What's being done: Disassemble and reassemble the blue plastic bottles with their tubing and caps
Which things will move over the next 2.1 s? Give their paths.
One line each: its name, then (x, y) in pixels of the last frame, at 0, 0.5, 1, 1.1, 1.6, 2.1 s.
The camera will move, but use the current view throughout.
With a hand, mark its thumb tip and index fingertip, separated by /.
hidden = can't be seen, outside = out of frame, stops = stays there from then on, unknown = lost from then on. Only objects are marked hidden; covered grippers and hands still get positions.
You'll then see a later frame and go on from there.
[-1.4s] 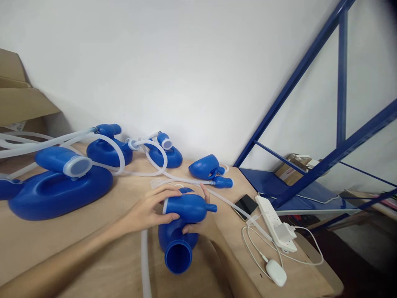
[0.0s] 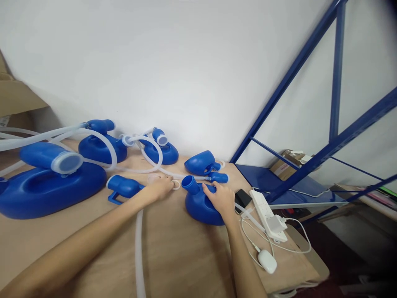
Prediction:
blue open-neck bottle: (205, 205) (204, 205) (203, 206) (203, 206) (200, 220) (198, 221)
white plastic ring: (176, 184) (184, 176) (189, 184) (190, 186) hidden hidden
left hand: (173, 189)/(174, 189) (180, 179)/(181, 183) (186, 190)/(192, 180) (185, 191)/(192, 180) (173, 249)/(184, 240) (184, 243)/(200, 218)
right hand: (204, 184)/(211, 189) (204, 184)/(211, 190) (203, 187)/(209, 190) (203, 187)/(208, 189) (192, 202)/(197, 203) (195, 200)/(200, 206)

